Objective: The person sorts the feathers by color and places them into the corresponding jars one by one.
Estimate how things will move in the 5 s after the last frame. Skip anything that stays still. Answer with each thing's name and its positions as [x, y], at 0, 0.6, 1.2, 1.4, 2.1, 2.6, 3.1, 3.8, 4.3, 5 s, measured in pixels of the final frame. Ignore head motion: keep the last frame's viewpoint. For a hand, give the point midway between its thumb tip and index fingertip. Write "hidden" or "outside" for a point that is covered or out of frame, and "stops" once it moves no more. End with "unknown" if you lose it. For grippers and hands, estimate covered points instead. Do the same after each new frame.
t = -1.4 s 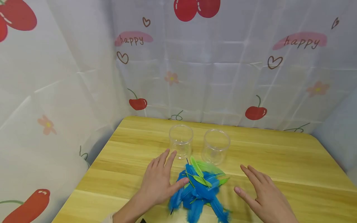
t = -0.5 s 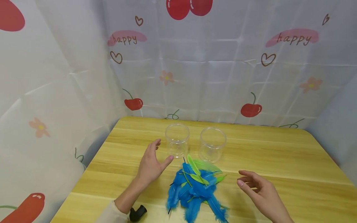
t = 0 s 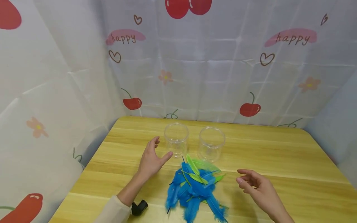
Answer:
small blue feather: hidden hidden hidden hidden hidden hidden hidden [208, 172] [210, 170] [215, 165]
left hand: [167, 145] [169, 142] [171, 140] [172, 139] [173, 136] stops
right hand: [238, 174] [232, 175] [225, 171] [224, 171] [220, 170] [216, 170] [215, 172] [218, 169] [224, 165] [234, 158]

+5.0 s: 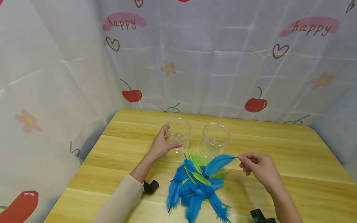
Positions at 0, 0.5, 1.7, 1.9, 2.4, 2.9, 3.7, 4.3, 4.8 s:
small blue feather: [219, 164] [220, 156] [210, 134] [206, 130] [198, 126] [191, 127] [176, 139] stops
right hand: [240, 157] [242, 153] [232, 135] [228, 131] [218, 126] [208, 124] [197, 126] [205, 129] [216, 138]

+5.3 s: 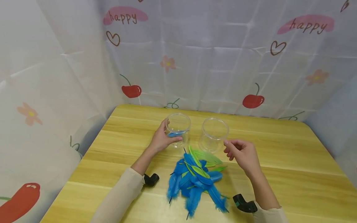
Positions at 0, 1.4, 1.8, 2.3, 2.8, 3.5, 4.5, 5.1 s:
broad blue feather: [209, 177] [209, 177] [209, 177] [209, 176] [210, 176] [214, 171] [218, 143] [212, 129]
right hand: [226, 144] [223, 172] [220, 175] [220, 176] [221, 176] [228, 168] [236, 144] [230, 129]

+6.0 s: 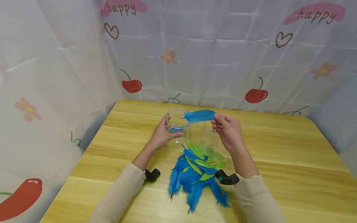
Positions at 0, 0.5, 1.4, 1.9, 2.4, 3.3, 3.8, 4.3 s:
broad blue feather: [199, 116] [190, 116] [180, 128] stops
right hand: [216, 116] [205, 114] [196, 119] [202, 127] [211, 138] [222, 155] [221, 163] [219, 169]

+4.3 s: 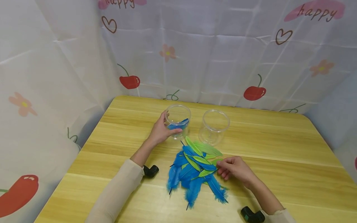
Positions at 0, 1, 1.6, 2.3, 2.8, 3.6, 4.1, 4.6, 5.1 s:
long blue feather: [201, 164] [201, 164] [204, 159] [215, 149] [224, 141] [220, 124] [210, 118] [201, 118] [195, 119]
right hand: [218, 166] [213, 172] [218, 165] [234, 152] [248, 147] [244, 133] [231, 126] [219, 124] [210, 123]

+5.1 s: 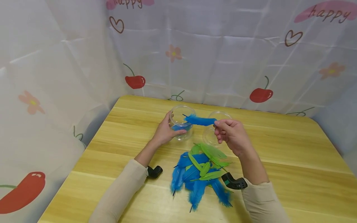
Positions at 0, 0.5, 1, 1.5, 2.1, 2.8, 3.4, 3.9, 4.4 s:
long blue feather: [200, 121] [195, 121] [193, 119] [183, 125] stops
right hand: [216, 125] [209, 124] [207, 123] [210, 124] [223, 134] [234, 149] [229, 162] [225, 166] [223, 167]

